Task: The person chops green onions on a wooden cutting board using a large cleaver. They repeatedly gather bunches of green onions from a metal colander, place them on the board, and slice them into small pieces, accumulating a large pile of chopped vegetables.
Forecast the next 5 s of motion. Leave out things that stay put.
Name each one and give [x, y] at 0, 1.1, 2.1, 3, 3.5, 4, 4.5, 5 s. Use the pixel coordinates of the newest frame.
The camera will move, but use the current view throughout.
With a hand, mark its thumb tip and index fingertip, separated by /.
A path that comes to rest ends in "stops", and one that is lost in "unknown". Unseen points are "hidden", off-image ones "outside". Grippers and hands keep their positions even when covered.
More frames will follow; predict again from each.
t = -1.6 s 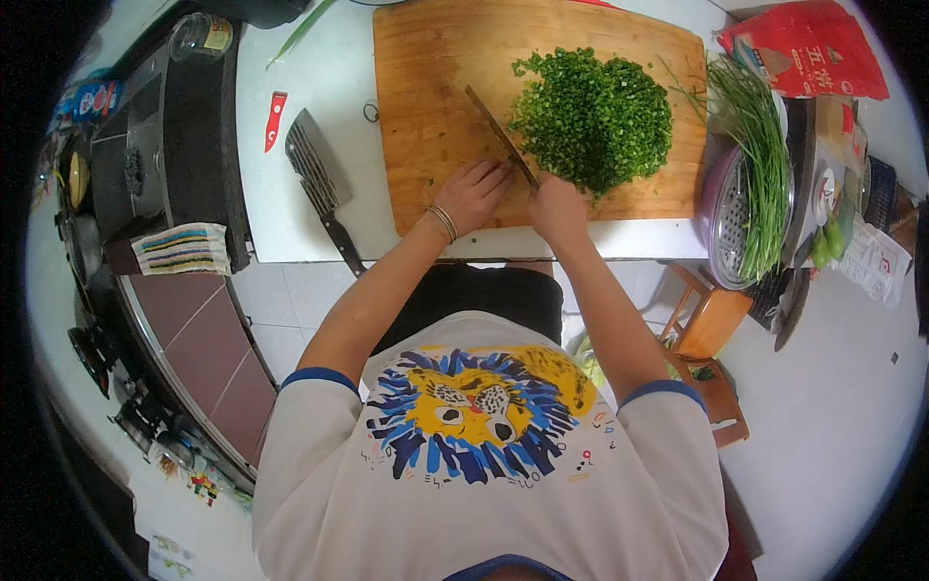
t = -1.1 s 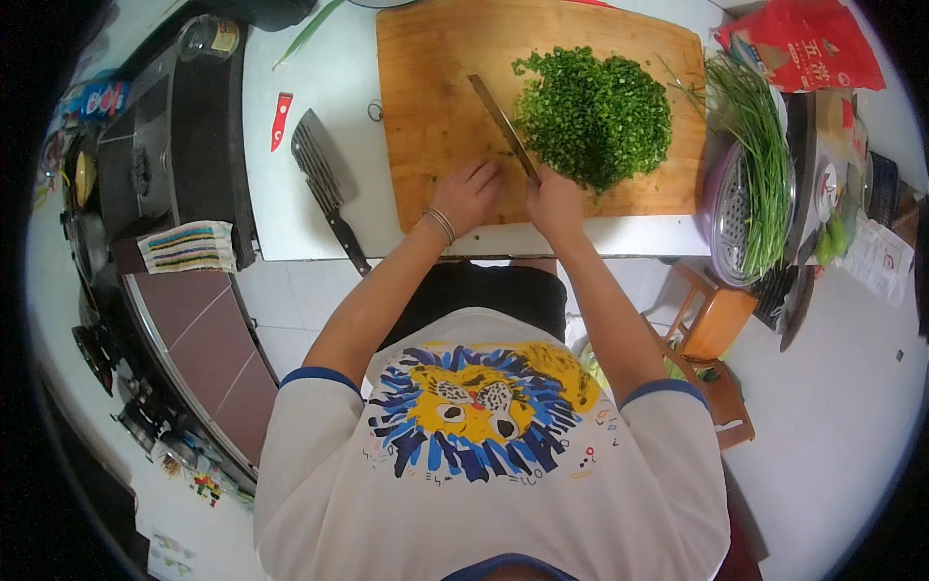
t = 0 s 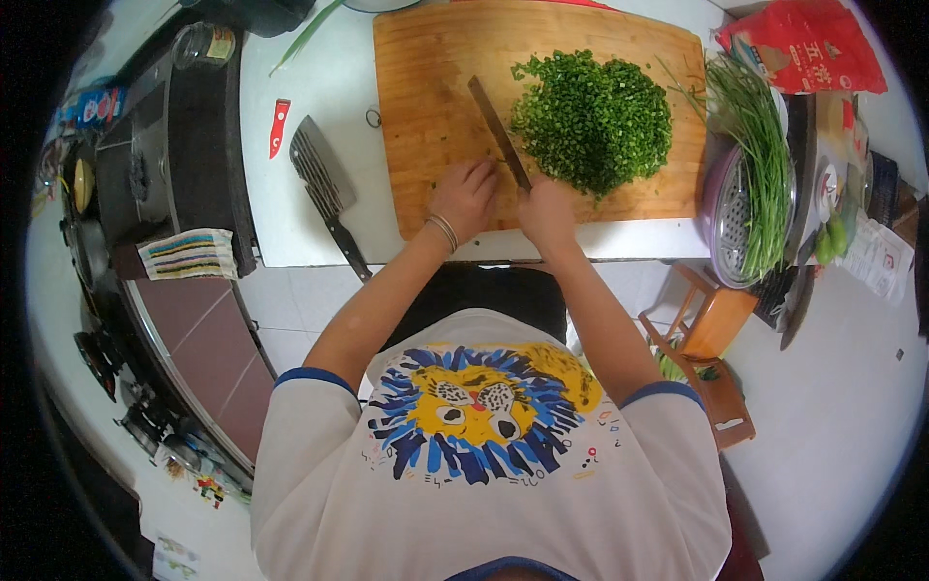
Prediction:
large cleaver with wooden handle: [498, 129] [556, 118] [524, 91] [523, 101] [524, 112] [499, 125] [508, 128] [562, 122]
left hand: [490, 192]/[497, 173] [510, 118]/[515, 109] [514, 72]/[504, 39] [527, 64]/[514, 27] [530, 73]/[522, 37] [420, 118]/[413, 98] [443, 189]/[439, 176] [470, 247]/[474, 241]
right hand: [523, 195]/[530, 195] [557, 182]/[560, 185] [536, 150]/[541, 154] [528, 158]/[534, 158] [531, 164]/[535, 164] [519, 194]/[523, 193] [530, 188]/[540, 189] [562, 184]/[567, 188]

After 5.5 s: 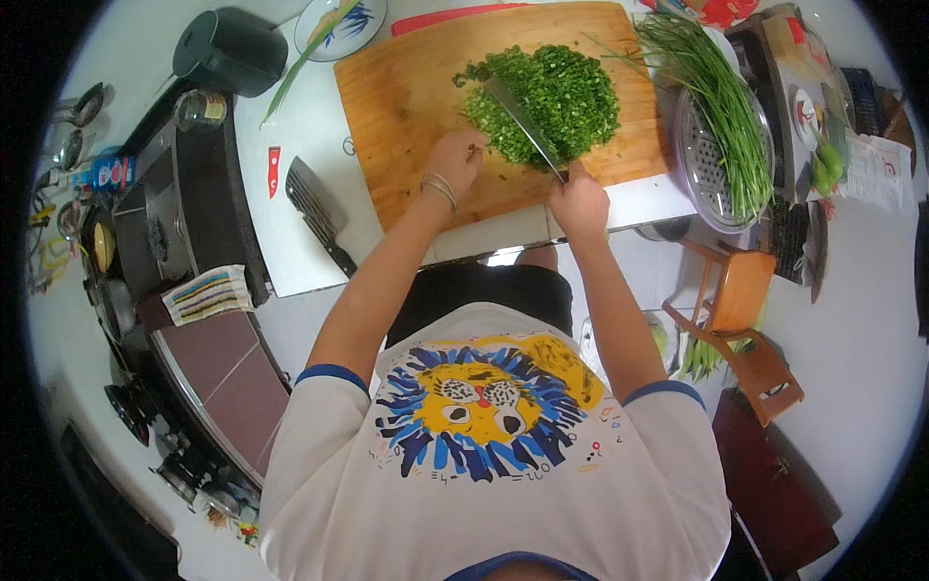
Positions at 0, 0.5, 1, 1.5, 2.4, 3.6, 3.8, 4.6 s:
large cleaver with wooden handle: [524, 123] [572, 120] [540, 111] [475, 109] [476, 111] [548, 104] [590, 105] [607, 102]
left hand: [479, 154]/[481, 145] [474, 125]/[470, 116] [447, 129]/[442, 123] [460, 69]/[443, 52] [464, 77]/[457, 59] [470, 133]/[466, 123] [487, 136]/[484, 126] [517, 151]/[512, 139]
right hand: [557, 180]/[572, 181] [593, 183]/[615, 179] [562, 165]/[571, 174] [499, 150]/[511, 156] [502, 157]/[506, 157] [582, 163]/[601, 154] [607, 165]/[626, 158] [614, 153]/[627, 144]

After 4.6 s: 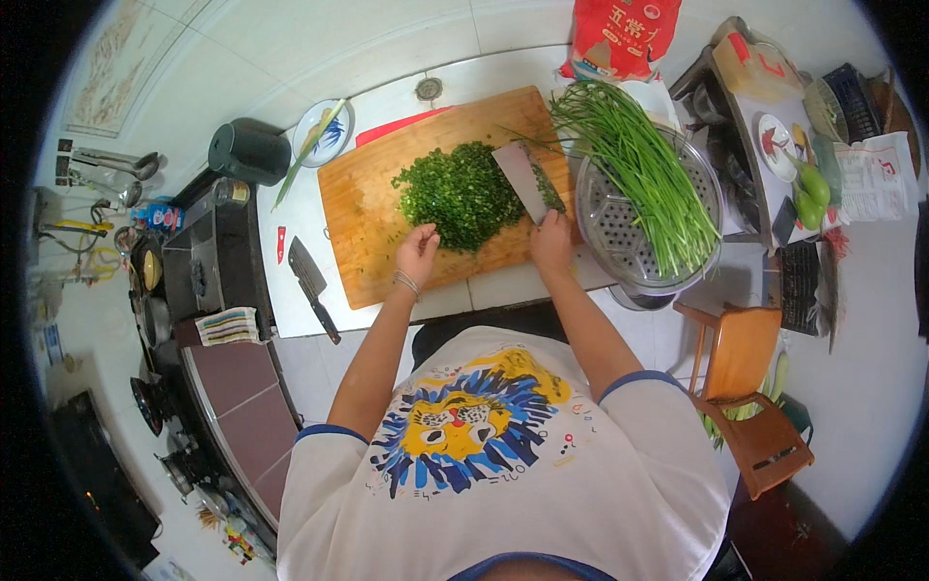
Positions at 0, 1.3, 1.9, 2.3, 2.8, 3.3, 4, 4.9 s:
bunch of long green onions: hidden [633, 215] [623, 208] [619, 209] [607, 205] [603, 195] [362, 186] [344, 250]
left hand: [436, 236]/[435, 226] [637, 231]/[653, 224] [634, 232]/[642, 230] [634, 234]/[643, 233] [621, 235]/[627, 234] [618, 212]/[623, 211] [389, 191]/[390, 166] [373, 243]/[371, 234]
right hand: [537, 228]/[550, 218] [672, 272]/[683, 258] [667, 259]/[668, 246] [664, 234]/[682, 206] [663, 229]/[679, 201] [664, 226]/[680, 200] [605, 224]/[622, 199] [537, 235]/[555, 214]

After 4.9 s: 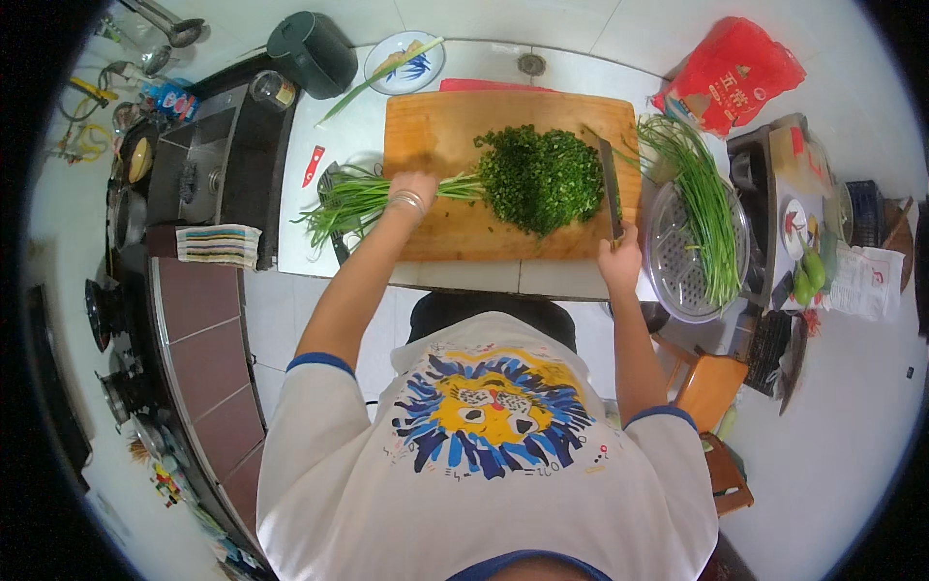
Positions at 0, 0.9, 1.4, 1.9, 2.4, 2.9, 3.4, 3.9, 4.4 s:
large cleaver with wooden handle: [610, 186] [463, 171] [428, 183] [407, 197] [408, 194] [405, 195] [410, 207] [409, 201] [463, 197]
bunch of long green onions: [392, 193] [387, 215] [381, 215] [383, 222] [386, 226] [381, 238] [377, 253] [341, 233] [390, 137]
left hand: [428, 196]/[427, 185] [453, 215]/[437, 185] [405, 236]/[389, 176] [398, 235]/[395, 199] [403, 224]/[404, 213] [405, 227]/[406, 221] [413, 237]/[414, 232] [361, 217]/[358, 208] [438, 120]/[439, 112]
right hand: [604, 239]/[623, 225] [484, 222]/[488, 225] [456, 235]/[462, 236] [432, 243]/[442, 250] [433, 245]/[442, 243] [436, 241]/[440, 233] [446, 252]/[448, 243] [443, 247]/[448, 241] [485, 254]/[490, 257]

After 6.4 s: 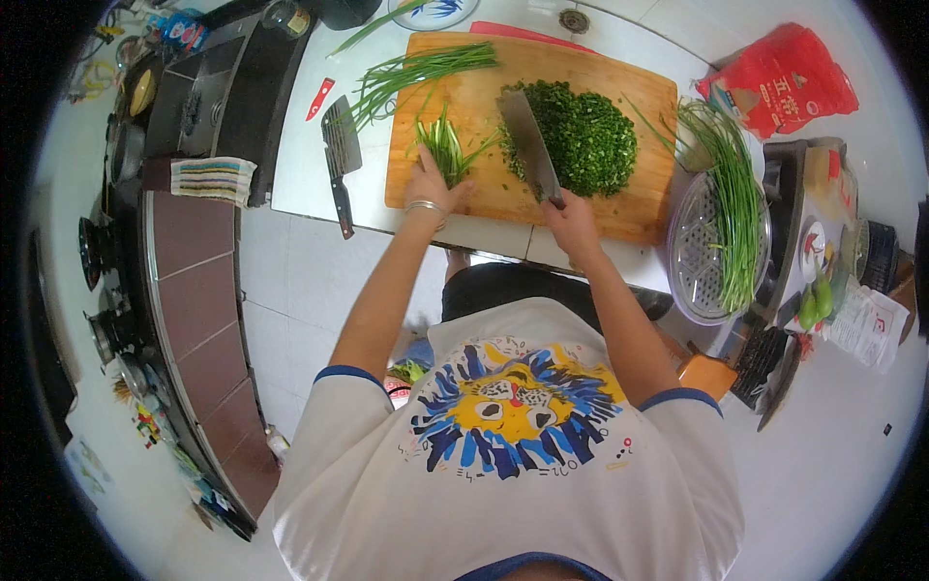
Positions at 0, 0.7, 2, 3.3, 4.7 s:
large cleaver with wooden handle: [528, 142] [532, 143] [500, 145] [504, 142] [494, 151]
bundle of short green onion stems: [444, 153] [448, 161] [458, 171] [465, 171] [464, 180]
left hand: [464, 185]/[417, 148] [420, 172]/[409, 177] [452, 182]/[470, 156] [474, 177]/[477, 151] [475, 182]/[481, 165]
right hand: [545, 203]/[548, 205] [526, 203]/[529, 211] [507, 194]/[512, 201] [513, 191]/[520, 199] [507, 194]/[513, 194]

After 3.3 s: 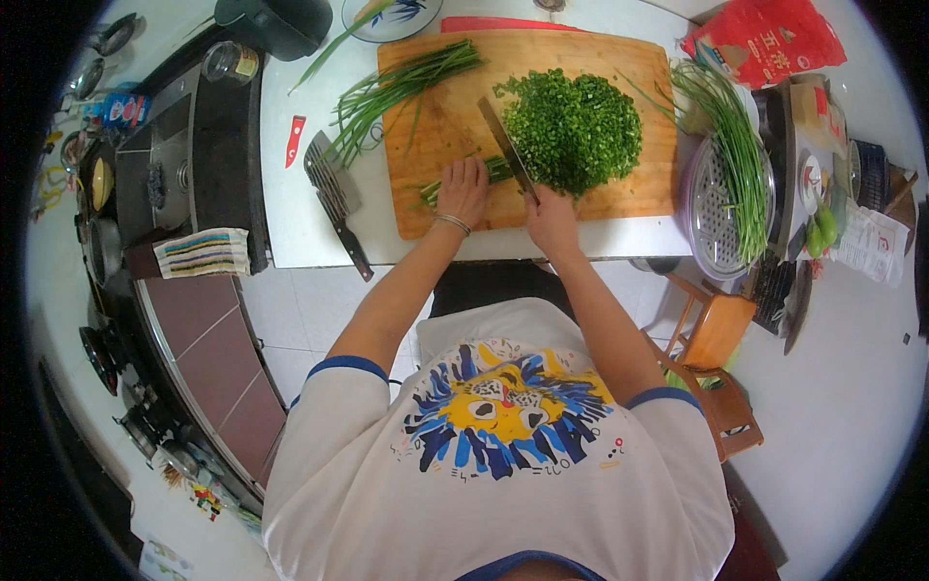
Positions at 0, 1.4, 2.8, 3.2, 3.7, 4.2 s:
large cleaver with wooden handle: [507, 145] [496, 154] [493, 161] [494, 135] [490, 158] [529, 119]
left hand: [481, 184]/[478, 158] [483, 191]/[485, 171] [484, 190]/[482, 172] [485, 187]/[482, 165] [486, 192]/[483, 171] [503, 185]/[488, 155]
right hand: [528, 195]/[535, 201] [520, 197]/[525, 195] [519, 211]/[524, 209] [514, 184]/[519, 185] [515, 207]/[519, 209] [538, 173]/[542, 177]

